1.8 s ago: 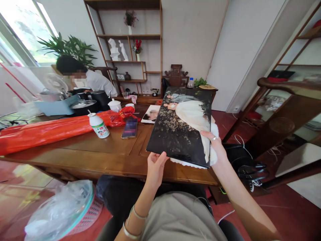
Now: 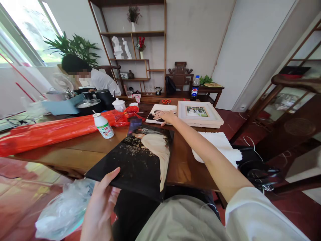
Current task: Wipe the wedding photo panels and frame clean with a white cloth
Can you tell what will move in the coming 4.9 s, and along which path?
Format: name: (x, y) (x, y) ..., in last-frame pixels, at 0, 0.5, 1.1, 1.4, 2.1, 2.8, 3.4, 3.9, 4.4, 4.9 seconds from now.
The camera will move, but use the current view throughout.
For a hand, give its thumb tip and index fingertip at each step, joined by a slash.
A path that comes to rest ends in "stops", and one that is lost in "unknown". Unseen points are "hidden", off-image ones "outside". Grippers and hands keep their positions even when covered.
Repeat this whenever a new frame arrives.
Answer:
black wedding photo panel: (139, 155) (143, 155) (152, 132) (158, 123) (162, 115) (163, 116) (162, 114) (157, 116) (152, 119) (152, 121)
white wedding photo panel: (159, 114) (160, 112) (157, 89) (161, 89) (165, 93) (161, 100) (161, 100) (160, 107) (161, 111) (162, 111)
left hand: (118, 171)/(116, 168) (125, 165)/(122, 159) (149, 138)/(145, 134) (153, 125)/(153, 122) (157, 118)/(157, 115) (162, 122)/(157, 120) (163, 120)/(161, 119) stops

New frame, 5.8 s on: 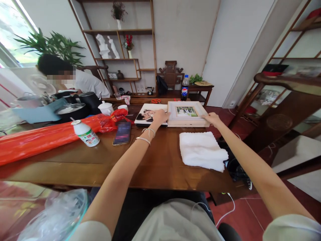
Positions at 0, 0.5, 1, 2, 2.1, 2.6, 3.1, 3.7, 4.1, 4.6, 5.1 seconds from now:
wooden frame with garden wedding photo: (187, 112) (185, 110) (187, 109) (189, 100) (190, 99) (174, 125) (149, 147) (166, 159) (170, 156) (174, 155) (175, 156)
white cloth: (202, 151) (202, 151) (202, 151) (202, 151) (202, 151) (202, 151) (204, 142) (226, 140) (200, 152) (202, 150) (203, 148)
right hand: (202, 116)/(206, 117) (204, 116)/(205, 119) (204, 116)/(206, 118) (210, 105)/(211, 108) (211, 104)/(212, 107) (209, 130)/(205, 128) (199, 163)/(191, 156) (234, 156)/(228, 145) (209, 168)/(199, 166) (200, 167)/(195, 162) (208, 162)/(201, 157)

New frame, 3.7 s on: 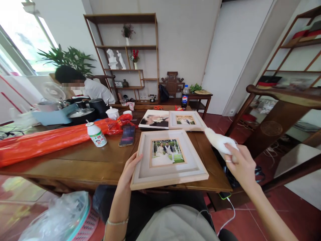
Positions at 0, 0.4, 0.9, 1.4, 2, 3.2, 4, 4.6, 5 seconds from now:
wooden frame with garden wedding photo: (167, 153) (170, 151) (173, 151) stops
white cloth: (220, 142) (196, 151) (199, 151) (200, 149) (193, 141) (191, 136) (188, 130) (177, 164) (192, 136)
left hand: (144, 155)/(144, 151) (152, 151)/(151, 147) (154, 153)/(152, 142) (153, 154)/(160, 147) (155, 150)/(161, 145) (153, 153)/(161, 146) (153, 152)/(161, 144) (154, 151)/(160, 143) (152, 153)/(160, 143)
right hand: (226, 156)/(220, 146) (204, 166)/(196, 164) (197, 166)/(193, 161) (204, 161)/(198, 156) (194, 154)/(185, 151) (193, 150)/(186, 149) (190, 142)/(181, 139) (182, 185)/(170, 184) (194, 148)/(185, 147)

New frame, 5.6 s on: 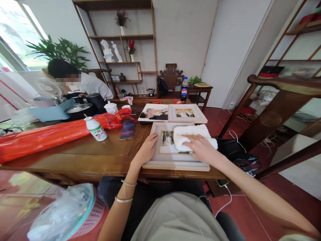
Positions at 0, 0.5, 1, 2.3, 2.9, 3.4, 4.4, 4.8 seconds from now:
white cloth: (193, 137) (190, 147) (190, 149) (190, 154) (164, 123) (193, 124) (186, 130) (190, 135)
right hand: (194, 150)/(183, 147) (198, 162)/(187, 163) (198, 163)/(189, 165) (192, 166)/(185, 172) (170, 129)/(161, 130) (199, 131)/(189, 131) (190, 142)/(180, 141) (193, 149)/(182, 145)

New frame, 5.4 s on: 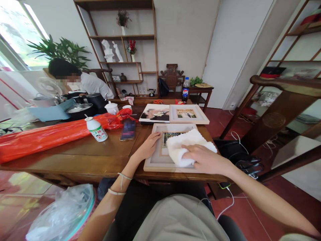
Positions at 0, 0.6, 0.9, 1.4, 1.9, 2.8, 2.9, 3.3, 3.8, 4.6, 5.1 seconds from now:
white cloth: (189, 147) (194, 126) (191, 146) (193, 132) (194, 130) (194, 136) (195, 131) (192, 146) (193, 129) (192, 131) (190, 140)
right hand: (197, 160)/(184, 160) (194, 137)/(186, 133) (203, 159)/(190, 162) (198, 146)/(186, 143) (197, 143)/(187, 140) (196, 148)/(186, 144) (195, 143)/(186, 139) (196, 161)/(186, 161) (193, 141)/(184, 138) (192, 143)/(184, 140) (195, 154)/(184, 152)

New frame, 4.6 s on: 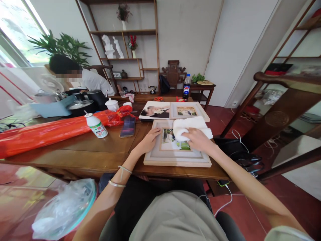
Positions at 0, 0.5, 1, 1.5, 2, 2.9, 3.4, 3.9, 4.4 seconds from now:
white cloth: (191, 129) (190, 138) (189, 143) (189, 123) (182, 157) (182, 151) (189, 128) (182, 144) (171, 147)
right hand: (191, 140)/(183, 138) (194, 151)/(183, 150) (193, 158)/(182, 157) (190, 136)/(181, 132) (188, 172)/(175, 171) (187, 166)/(174, 164) (187, 138)/(179, 135) (180, 156)/(172, 154) (161, 160)/(158, 160)

